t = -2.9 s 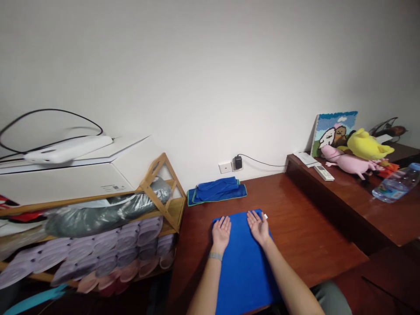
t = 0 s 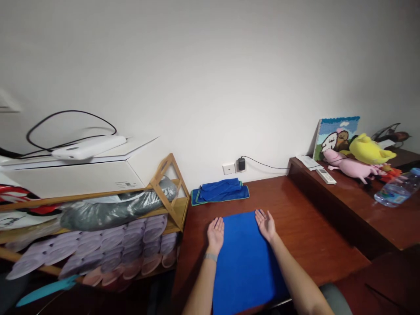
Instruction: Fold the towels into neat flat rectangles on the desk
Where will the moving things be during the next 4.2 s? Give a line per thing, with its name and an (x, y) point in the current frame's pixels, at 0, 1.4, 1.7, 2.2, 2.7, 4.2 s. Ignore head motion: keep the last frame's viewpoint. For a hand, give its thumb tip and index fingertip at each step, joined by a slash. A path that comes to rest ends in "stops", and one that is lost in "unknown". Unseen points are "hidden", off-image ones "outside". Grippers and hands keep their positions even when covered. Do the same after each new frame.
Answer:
blue towel: (245, 258) (245, 258) (245, 258) (245, 258) (245, 258) (268, 256)
left hand: (215, 221)/(217, 216) (209, 257)/(213, 246) (229, 264)/(236, 251) (213, 276)/(220, 260) (197, 294)/(203, 275) (201, 248)/(201, 247)
right hand: (264, 210)/(260, 210) (286, 238)/(276, 232) (268, 256)/(258, 250) (278, 260)/(267, 253) (302, 261)/(290, 254) (262, 258)/(265, 247)

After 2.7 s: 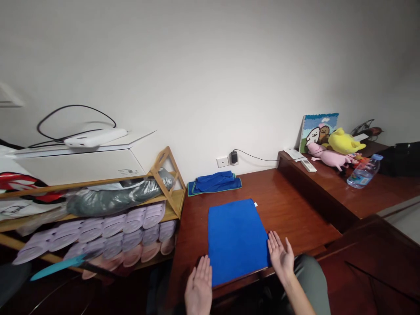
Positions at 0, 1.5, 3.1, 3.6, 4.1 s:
blue towel: (237, 239) (257, 234) hidden (273, 184) (272, 186)
left hand: (195, 269)/(200, 254) (198, 231)/(198, 230) (195, 235)/(196, 230) (196, 236)/(197, 231) (197, 241)/(200, 231)
right hand: (285, 237)/(276, 233) (252, 237)/(255, 228) unknown

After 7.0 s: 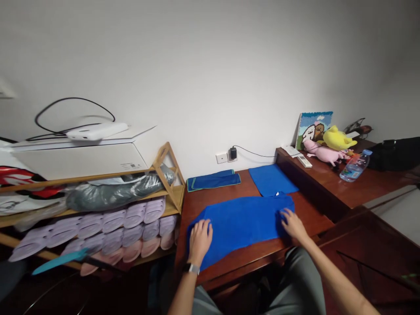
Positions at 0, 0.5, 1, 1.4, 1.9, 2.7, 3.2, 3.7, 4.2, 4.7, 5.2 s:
blue towel: (241, 222) (244, 228) (247, 234) stops
left hand: (208, 224)/(209, 219) (196, 264)/(198, 266) (199, 256)/(203, 256) (199, 232)/(200, 225) (198, 233)/(196, 225) (201, 226)/(198, 218) unknown
right hand: (285, 217)/(281, 211) (295, 227)/(294, 224) (303, 221)/(303, 219) (318, 231)/(317, 233) (297, 225)/(295, 219) (283, 201)/(282, 196) (280, 200)/(280, 194) (283, 201)/(281, 195) (259, 203)/(255, 199) (282, 196)/(280, 196) (278, 197)/(273, 193)

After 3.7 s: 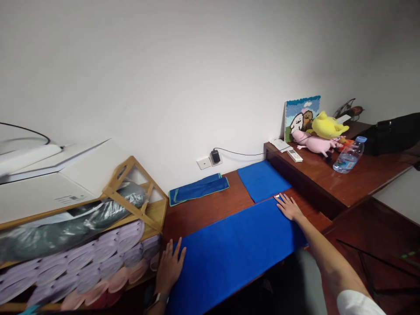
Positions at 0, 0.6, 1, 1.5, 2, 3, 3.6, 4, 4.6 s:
left hand: (185, 248)/(182, 240) (202, 240)/(201, 231) (180, 240)/(187, 230) (188, 234)/(194, 223) (169, 242)/(177, 232) (156, 263)/(168, 246) (192, 260)/(199, 245) (171, 278)/(178, 257) unknown
right hand: (277, 204)/(274, 197) (248, 214)/(245, 207) (274, 200)/(272, 200) (269, 201)/(264, 198) (287, 198)/(281, 195) (297, 204)/(292, 200) (276, 220)/(271, 218) (298, 215)/(289, 210) (317, 222)/(310, 218)

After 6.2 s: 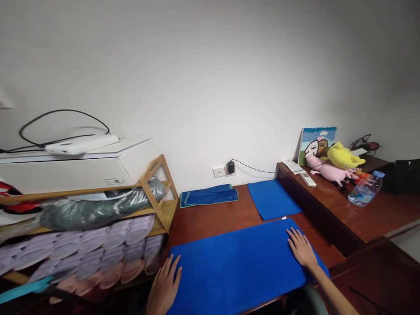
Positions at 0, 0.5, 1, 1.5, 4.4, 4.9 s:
blue towel: (243, 265) (242, 267) (246, 263) (245, 258) (220, 250) (227, 273)
left hand: (179, 270)/(183, 256) (182, 252)/(184, 244) (182, 248)/(183, 240) (263, 260)/(267, 251) (161, 264)/(162, 259) (157, 256)/(158, 251)
right hand: (287, 241)/(285, 233) (291, 218)/(290, 219) (291, 216)/(292, 219) (289, 213)/(290, 215) (257, 213)/(256, 211) (284, 233)/(282, 229)

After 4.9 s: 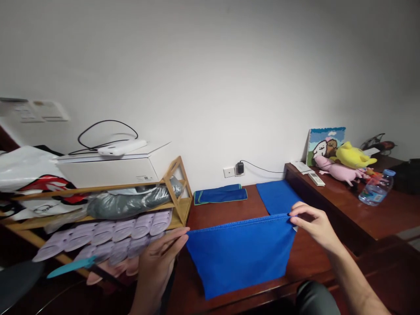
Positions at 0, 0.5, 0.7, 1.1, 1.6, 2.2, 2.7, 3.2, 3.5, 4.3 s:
left hand: (187, 231)/(186, 231) (193, 225)/(191, 220) (216, 216)/(213, 218) (213, 217)/(214, 217) (223, 216)/(225, 213) (224, 216)/(228, 213) (210, 226)/(214, 223) unknown
right hand: (290, 219)/(289, 218) (277, 210)/(277, 211) (253, 207)/(257, 212) (252, 210)/(253, 212) (241, 211)/(239, 211) (246, 210)/(243, 210) (254, 215)/(251, 213) (266, 235)/(263, 231) (261, 241)/(255, 239) (280, 249)/(274, 245)

